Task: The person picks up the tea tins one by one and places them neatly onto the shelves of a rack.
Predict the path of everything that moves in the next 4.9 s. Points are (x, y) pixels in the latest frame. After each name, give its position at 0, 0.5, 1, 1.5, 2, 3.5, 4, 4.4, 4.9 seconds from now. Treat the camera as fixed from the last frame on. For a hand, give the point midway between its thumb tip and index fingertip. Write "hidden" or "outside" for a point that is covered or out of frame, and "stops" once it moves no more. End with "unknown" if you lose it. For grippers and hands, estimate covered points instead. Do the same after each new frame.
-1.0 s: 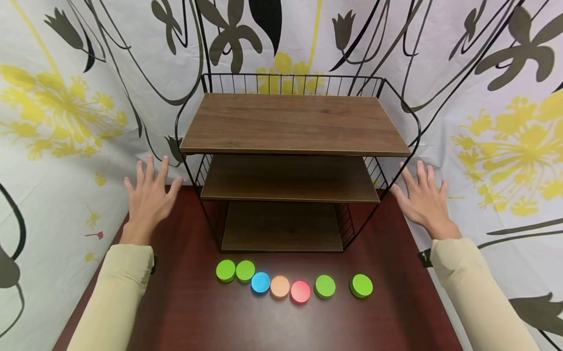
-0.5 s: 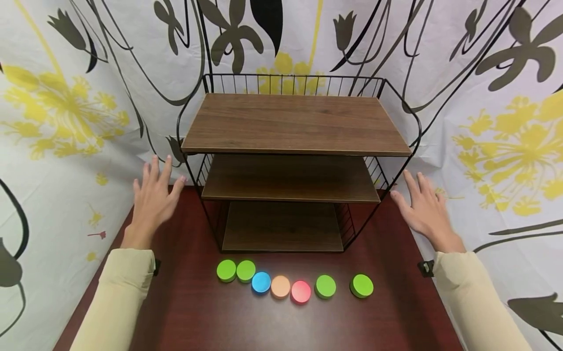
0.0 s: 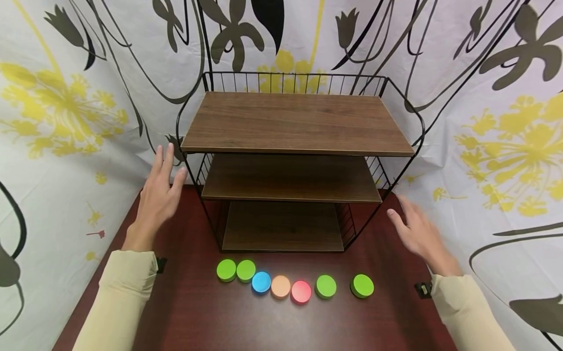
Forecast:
green round tea tin: (362, 286) (362, 286) (362, 286) (362, 286) (362, 286) (360, 286) (360, 285) (361, 277) (357, 266)
right hand: (400, 201) (388, 222) (379, 234) (365, 252) (358, 266) (363, 288) (362, 286) (364, 276) (358, 266)

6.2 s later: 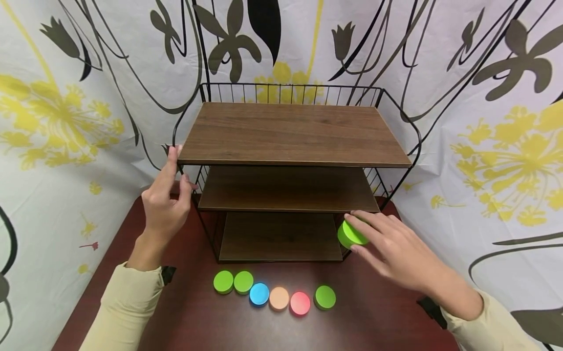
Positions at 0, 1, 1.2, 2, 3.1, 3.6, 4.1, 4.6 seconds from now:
green round tea tin: (354, 234) (373, 197) (378, 188) (383, 152) (386, 143) (387, 143) (383, 139) (383, 139)
right hand: (353, 232) (375, 197) (379, 187) (382, 148) (387, 140) (388, 139) (387, 140) (400, 154)

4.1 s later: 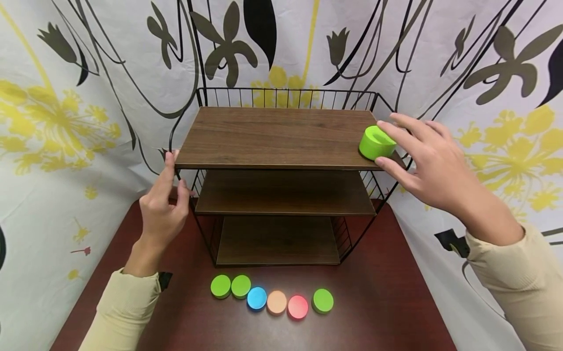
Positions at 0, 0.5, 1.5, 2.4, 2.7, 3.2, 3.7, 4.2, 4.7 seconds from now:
right hand: (382, 143) (396, 157) (371, 216) (338, 253) (327, 269) (323, 291) (323, 304) stops

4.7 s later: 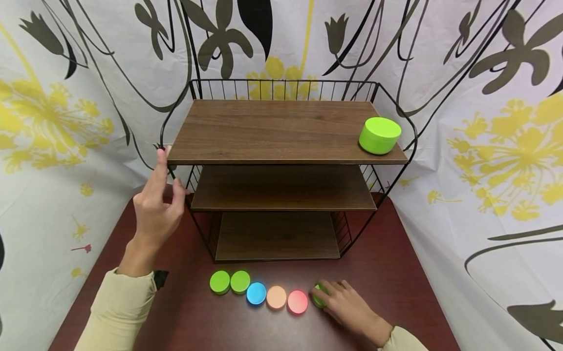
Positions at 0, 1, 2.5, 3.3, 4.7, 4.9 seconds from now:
green round tea tin: (322, 295) (321, 295) (322, 262) (328, 226) (344, 177) (346, 171)
right hand: (322, 299) (321, 299) (320, 264) (328, 231) (341, 179) (343, 170)

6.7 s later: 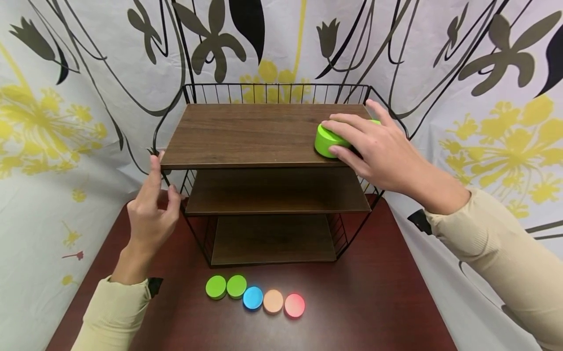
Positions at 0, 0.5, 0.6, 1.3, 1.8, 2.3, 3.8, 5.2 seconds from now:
right hand: (333, 137) (336, 132) (338, 130) (350, 153) (347, 176) (338, 204) (309, 265) (297, 299)

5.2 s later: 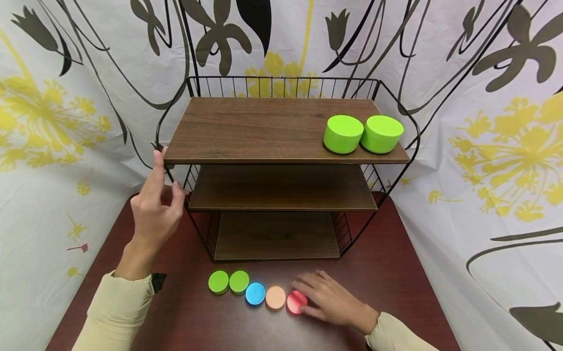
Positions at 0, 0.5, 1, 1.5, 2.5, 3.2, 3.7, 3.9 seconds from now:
red round tea tin: (296, 302) (297, 302) (297, 303) (297, 304) (295, 300) (290, 286) (286, 283) (284, 277)
right hand: (300, 298) (295, 306) (293, 311) (295, 309) (292, 300) (290, 286) (288, 280) (288, 273)

